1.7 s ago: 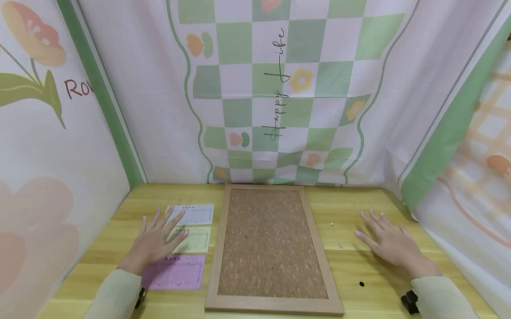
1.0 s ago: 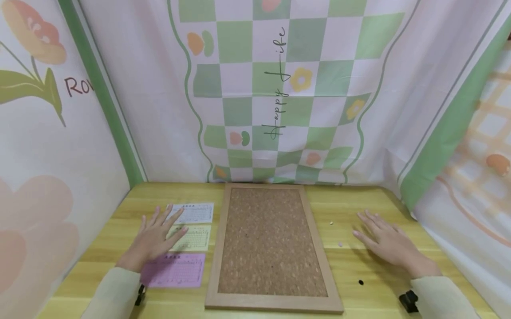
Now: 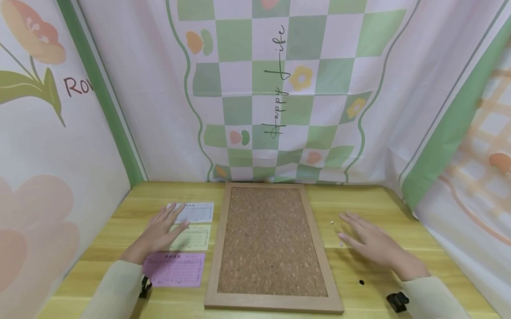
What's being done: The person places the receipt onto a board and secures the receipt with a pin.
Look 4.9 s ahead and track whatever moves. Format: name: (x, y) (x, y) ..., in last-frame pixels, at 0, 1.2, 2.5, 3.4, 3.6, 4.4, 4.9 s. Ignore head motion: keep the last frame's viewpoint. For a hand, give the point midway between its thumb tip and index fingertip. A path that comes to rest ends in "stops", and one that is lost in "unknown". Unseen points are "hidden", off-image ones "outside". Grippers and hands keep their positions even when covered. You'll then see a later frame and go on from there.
left hand: (196, 212) (193, 205) (188, 203) (183, 213) (184, 215) (184, 213) (181, 211)
right hand: (349, 225) (323, 236) unknown

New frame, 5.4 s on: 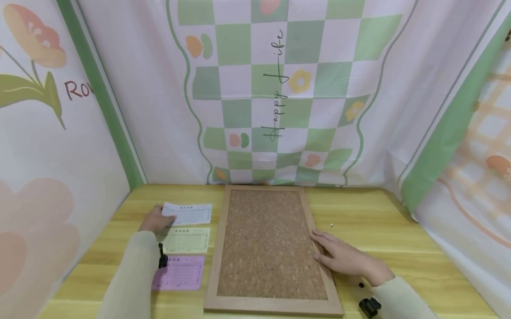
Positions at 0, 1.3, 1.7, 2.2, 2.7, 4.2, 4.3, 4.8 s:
white paper receipt: (187, 214) (191, 208) (192, 205) (196, 203) (200, 202) (225, 200) (227, 200) (234, 200)
left hand: (182, 213) (178, 204) (179, 204) (183, 201) (188, 200) (213, 198) (215, 198) (221, 198)

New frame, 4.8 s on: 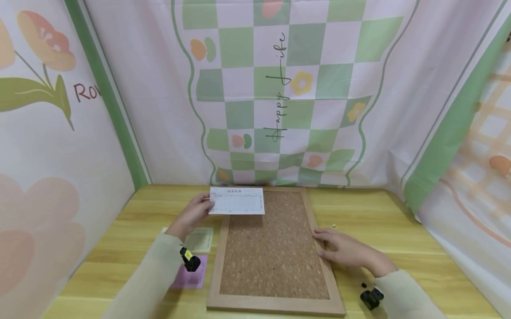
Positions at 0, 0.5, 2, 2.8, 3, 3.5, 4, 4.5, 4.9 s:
white paper receipt: (236, 200) (241, 203) (254, 204) (258, 205) (260, 205) (264, 206) (269, 211) (269, 215) (269, 216)
left hand: (224, 198) (228, 199) (242, 200) (247, 201) (247, 201) (249, 204) (254, 209) (255, 214) (256, 214)
right hand: (324, 243) (319, 234) (299, 209) (295, 208) (297, 209) (302, 210) (307, 215) stops

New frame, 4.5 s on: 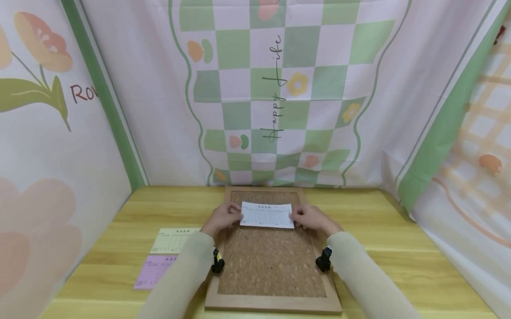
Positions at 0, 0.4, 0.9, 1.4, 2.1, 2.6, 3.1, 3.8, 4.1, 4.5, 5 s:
right hand: (304, 218) (304, 219) (303, 218) (304, 219) (304, 218) (304, 218) (304, 218) (303, 219) (303, 218) (306, 213) (327, 213)

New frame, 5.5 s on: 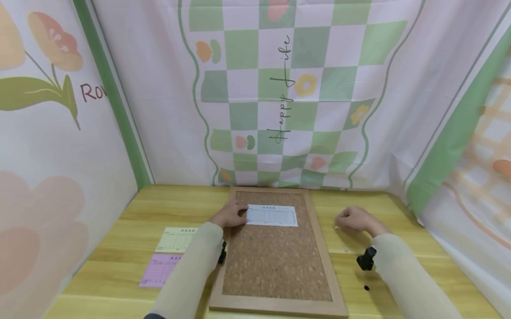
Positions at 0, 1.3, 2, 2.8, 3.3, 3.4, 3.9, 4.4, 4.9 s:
small white push pin: (336, 228) (336, 229) (330, 224) (311, 212) (301, 211) (298, 209) (288, 208) (278, 206) (272, 205)

